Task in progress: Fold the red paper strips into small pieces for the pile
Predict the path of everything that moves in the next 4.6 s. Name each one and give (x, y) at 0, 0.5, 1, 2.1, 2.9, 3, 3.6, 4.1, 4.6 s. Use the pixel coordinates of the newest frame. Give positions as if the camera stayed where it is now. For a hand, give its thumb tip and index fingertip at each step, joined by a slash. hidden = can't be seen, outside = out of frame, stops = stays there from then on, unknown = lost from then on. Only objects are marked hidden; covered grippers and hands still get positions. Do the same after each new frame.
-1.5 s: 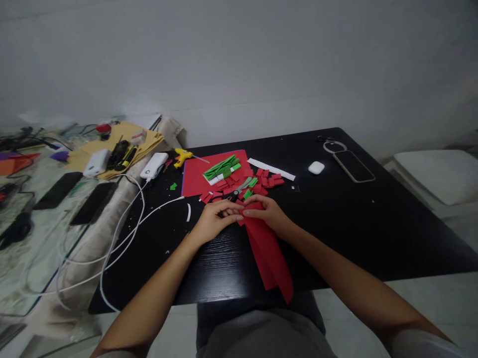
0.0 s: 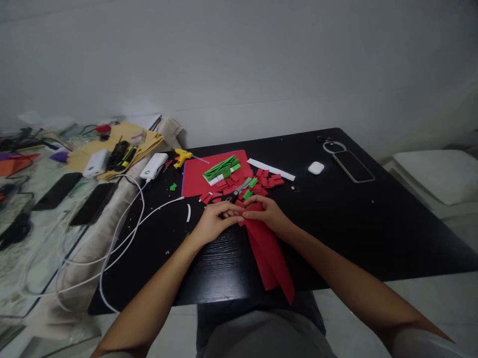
long folded red paper strip: (267, 252) (267, 251) (266, 251) (260, 243) (259, 243) (260, 244) (259, 242) (258, 237) (259, 241)
left hand: (245, 219)/(245, 211) (245, 219)/(244, 211) (242, 216)/(242, 207) (232, 209)/(229, 214) (232, 210)/(230, 214) (233, 211)/(231, 215) (232, 210)/(229, 214) (230, 207)/(228, 211) (231, 203)/(229, 210)
right hand: (243, 214)/(245, 206) (243, 214)/(245, 205) (242, 214)/(245, 205) (246, 203)/(246, 204) (248, 199)/(250, 205) (248, 199)/(249, 206) (247, 201)/(246, 208) (246, 200)/(248, 211) (242, 207)/(243, 216)

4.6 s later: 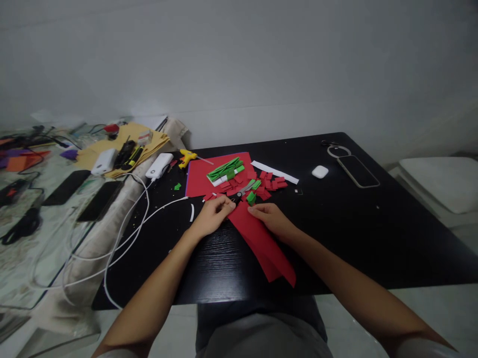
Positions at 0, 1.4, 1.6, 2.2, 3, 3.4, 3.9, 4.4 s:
long folded red paper strip: (262, 243) (241, 210) (243, 202) (230, 243) (229, 239) (228, 242) stops
left hand: (235, 205)/(232, 211) (217, 189)/(213, 196) (215, 189)/(213, 195) (250, 222)/(241, 224) (242, 209)/(244, 209) (242, 209)/(244, 209) (243, 213)/(245, 212) (243, 214)/(245, 213)
right hand: (246, 209)/(246, 218) (253, 203)/(253, 204) (261, 193)/(260, 190) (245, 218)/(245, 215) (247, 212)/(249, 208) (249, 213)/(249, 205) (248, 216)/(248, 208) (248, 216)/(249, 209)

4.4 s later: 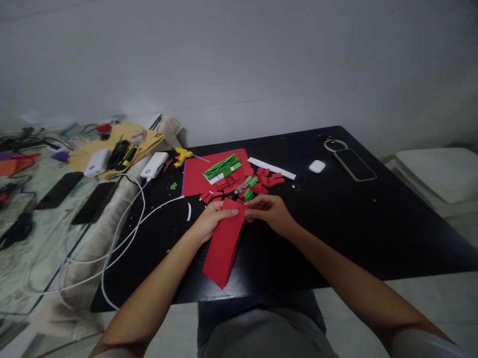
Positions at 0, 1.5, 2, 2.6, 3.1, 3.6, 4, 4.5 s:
long folded red paper strip: (225, 243) (226, 238) (227, 236) (228, 233) (232, 228) (232, 241) (236, 221) (230, 219)
left hand: (240, 212)/(242, 211) (237, 202)/(239, 206) (233, 197)/(235, 204) (234, 199)/(232, 205) (236, 201)/(234, 207) (245, 214)/(240, 218) (235, 212)/(230, 215) (220, 203)/(215, 206)
right hand: (245, 214)/(246, 207) (242, 208)/(246, 217) (243, 205)/(248, 215) (246, 202)/(251, 211) (242, 207)/(243, 210) (244, 206)/(246, 208) (253, 193)/(256, 198) (249, 217)/(249, 215)

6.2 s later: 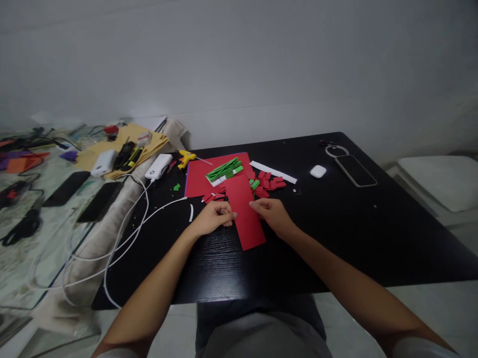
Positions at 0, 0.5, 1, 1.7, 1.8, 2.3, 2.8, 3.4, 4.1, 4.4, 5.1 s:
long folded red paper strip: (244, 211) (243, 212) (243, 219) (239, 221) (239, 221) (236, 226) (226, 217) (221, 213) (216, 211) (215, 210) (232, 223)
left hand: (241, 216)/(233, 219) (242, 217)/(234, 220) (243, 218)/(239, 217) (240, 207)/(238, 203) (242, 208)/(237, 200) (244, 208)/(236, 200) (230, 197)/(222, 193) (222, 192)/(215, 188) (218, 189)/(209, 184) (215, 188)/(206, 183) (234, 199)/(227, 196)
right hand: (248, 203)/(247, 207) (248, 203)/(247, 207) (246, 205)/(246, 208) (243, 209)/(243, 213) (243, 210)/(243, 213) (239, 215)/(238, 218) (238, 218)/(238, 222) (237, 226)/(240, 228) (236, 222)/(239, 230) (238, 224)/(241, 232) (240, 219)/(245, 229)

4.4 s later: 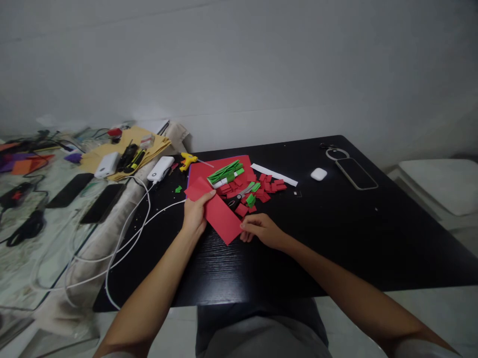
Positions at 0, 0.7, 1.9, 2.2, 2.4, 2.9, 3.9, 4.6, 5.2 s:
long folded red paper strip: (217, 212) (233, 225) (236, 239) (237, 238) (236, 235) (248, 234) (253, 243) (252, 241) (250, 248)
left hand: (216, 190)/(207, 185) (235, 202)/(228, 198) (231, 204)/(229, 202) (227, 202)/(224, 200) (216, 191)/(215, 193) (236, 206)/(227, 214) (244, 213)/(234, 222) (239, 208)/(234, 212) (240, 215)/(234, 220)
right hand: (239, 226)/(242, 235) (241, 221)/(247, 231) (238, 229)/(245, 237) (239, 227)/(244, 235) (240, 226)/(247, 235) (244, 212)/(245, 219) (251, 203)/(249, 209) (245, 212)/(246, 219) (241, 224)/(245, 233)

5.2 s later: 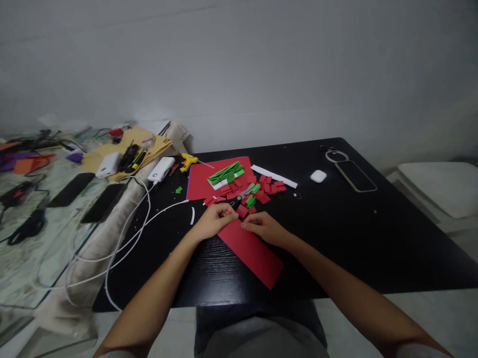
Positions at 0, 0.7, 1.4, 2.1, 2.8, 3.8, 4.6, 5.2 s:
long folded red paper strip: (249, 250) (241, 254) (237, 254) stops
left hand: (240, 216)/(234, 221) (215, 229)/(212, 240) (236, 265)/(241, 245) (244, 262)/(243, 240) (231, 264)/(222, 239) (224, 265)/(211, 240) (223, 264)/(211, 239) (234, 247)/(235, 253)
right hand: (241, 225)/(244, 234) (274, 244)/(278, 252) (247, 266)/(236, 250) (264, 264)/(258, 244) (265, 264)/(258, 245) (235, 239)/(237, 245) (272, 236)/(275, 245) (247, 244)/(247, 247)

